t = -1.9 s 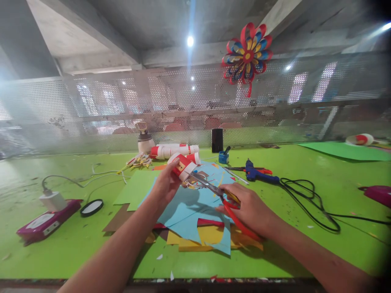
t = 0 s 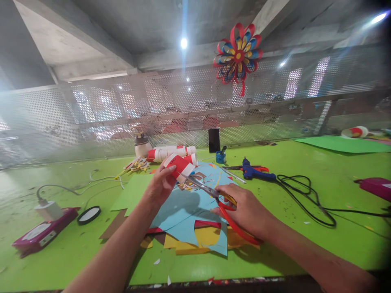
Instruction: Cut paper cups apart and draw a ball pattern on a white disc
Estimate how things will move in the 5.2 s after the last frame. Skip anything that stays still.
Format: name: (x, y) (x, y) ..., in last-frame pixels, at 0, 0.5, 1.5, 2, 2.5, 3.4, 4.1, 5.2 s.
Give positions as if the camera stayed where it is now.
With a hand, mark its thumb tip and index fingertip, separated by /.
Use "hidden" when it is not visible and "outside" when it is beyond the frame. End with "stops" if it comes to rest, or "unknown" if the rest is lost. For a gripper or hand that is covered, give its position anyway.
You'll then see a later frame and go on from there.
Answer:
large scissors with red and yellow handles: (219, 198) (218, 198) (228, 197) (227, 201) (228, 201) (225, 200) (225, 201) hidden
red and white paper cup: (178, 168) (179, 168) (181, 167) (182, 169) (182, 169) (182, 169) (185, 171) (171, 162)
left hand: (177, 166)/(177, 156) (180, 165)/(183, 157) (175, 162)/(183, 153) (176, 163)/(186, 154) (178, 164)/(187, 156) (179, 165)/(189, 157) (180, 166)/(191, 157) (168, 165)/(168, 152)
right hand: (213, 209)/(214, 194) (217, 208)/(215, 191) (227, 206)/(217, 200) (222, 208)/(218, 210) (221, 206)/(212, 207) (224, 205)/(220, 216) (223, 205)/(226, 222) unknown

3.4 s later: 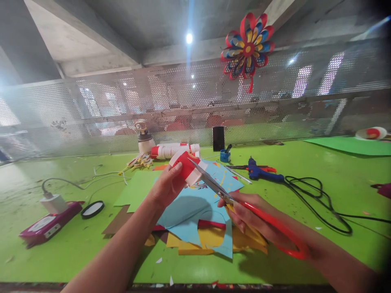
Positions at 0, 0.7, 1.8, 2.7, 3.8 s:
red and white paper cup: (186, 167) (189, 169) (176, 159) (192, 161) (195, 165)
left hand: (183, 162)/(194, 154) (185, 164)/(196, 155) (172, 162)/(172, 149) (193, 169)/(188, 155) (198, 173)/(190, 160)
right hand: (231, 207)/(225, 217) (230, 206)/(233, 224) unknown

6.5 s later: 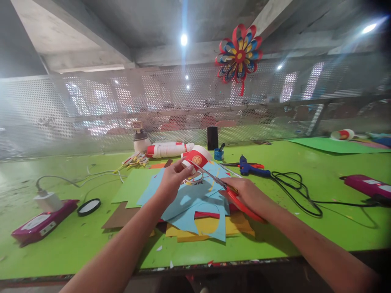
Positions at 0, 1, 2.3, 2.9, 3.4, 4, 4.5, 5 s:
left hand: (196, 166)/(196, 159) (190, 162)/(193, 159) (195, 165)/(193, 158) (190, 162)/(192, 163) (192, 164)/(190, 162) (191, 165)/(191, 164) (188, 164)/(191, 163) (191, 166)/(189, 164)

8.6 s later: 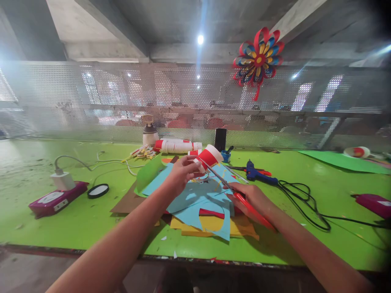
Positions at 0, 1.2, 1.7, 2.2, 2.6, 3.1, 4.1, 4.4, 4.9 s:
left hand: (202, 163)/(198, 158) (202, 165)/(201, 160) (202, 164)/(200, 161) (203, 165)/(201, 160) (204, 168)/(202, 164) (203, 167)/(201, 162) (202, 169)/(200, 162) (202, 170)/(201, 165) (205, 173)/(203, 165)

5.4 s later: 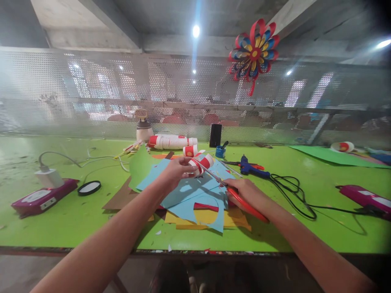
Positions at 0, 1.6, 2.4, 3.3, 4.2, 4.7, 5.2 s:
large scissors with red and yellow handles: (227, 186) (225, 191) (236, 185) (226, 171) stops
red and white paper cup: (203, 162) (192, 162) (194, 164) (209, 132) (206, 142) (202, 142) (196, 143)
paper cup bottom with white disc: hidden hidden (180, 156) (180, 161) (193, 164) (195, 166) (196, 166)
left hand: (200, 168)/(197, 161) (182, 156)/(185, 158) (177, 150)/(181, 152) (180, 152)/(182, 156) (198, 166)/(197, 156) (199, 169)/(198, 159) (199, 170)/(198, 158)
right hand: (230, 194)/(219, 190) (227, 196)/(220, 190) (232, 183)/(232, 178) (209, 133)/(210, 133) (206, 141)/(209, 141) (201, 139)/(204, 140) (195, 139)/(198, 140)

